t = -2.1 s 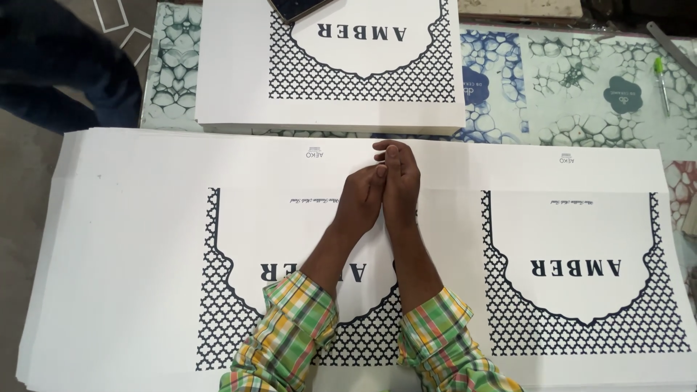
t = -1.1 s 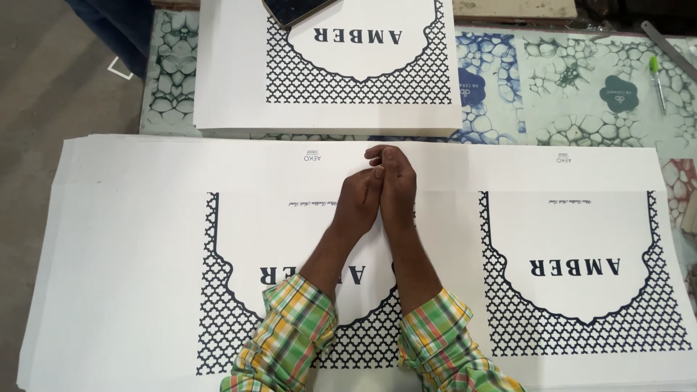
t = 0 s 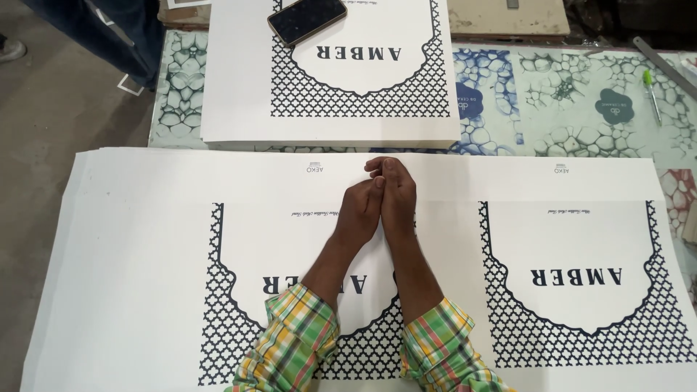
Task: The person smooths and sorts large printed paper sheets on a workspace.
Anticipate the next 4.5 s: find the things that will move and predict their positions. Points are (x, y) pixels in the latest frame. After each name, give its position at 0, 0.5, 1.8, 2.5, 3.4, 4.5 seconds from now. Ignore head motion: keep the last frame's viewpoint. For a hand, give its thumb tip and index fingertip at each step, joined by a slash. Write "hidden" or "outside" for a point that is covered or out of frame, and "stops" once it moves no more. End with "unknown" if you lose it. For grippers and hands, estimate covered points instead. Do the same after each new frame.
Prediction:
left hand: (379, 178)/(385, 199) (379, 178)/(385, 199) (332, 176)/(333, 149) (373, 218)/(383, 181) (339, 191)/(379, 196) (346, 183)/(379, 199)
right hand: (390, 162)/(370, 170) (389, 162)/(369, 169) (335, 200)/(333, 175) (332, 235)/(318, 197) (326, 216)/(307, 200) (333, 211)/(312, 199)

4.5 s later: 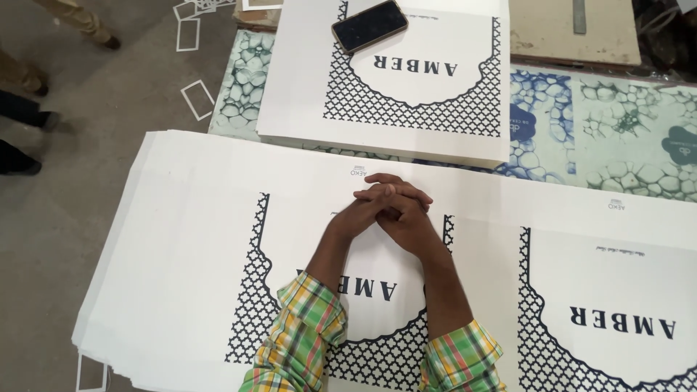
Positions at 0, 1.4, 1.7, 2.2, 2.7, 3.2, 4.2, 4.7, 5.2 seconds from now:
left hand: (394, 184)/(424, 206) (390, 182)/(422, 206) (382, 182)/(420, 206) (376, 177)/(421, 207) (375, 179)/(418, 208) (373, 177)/(417, 209) (389, 182)/(417, 209) stops

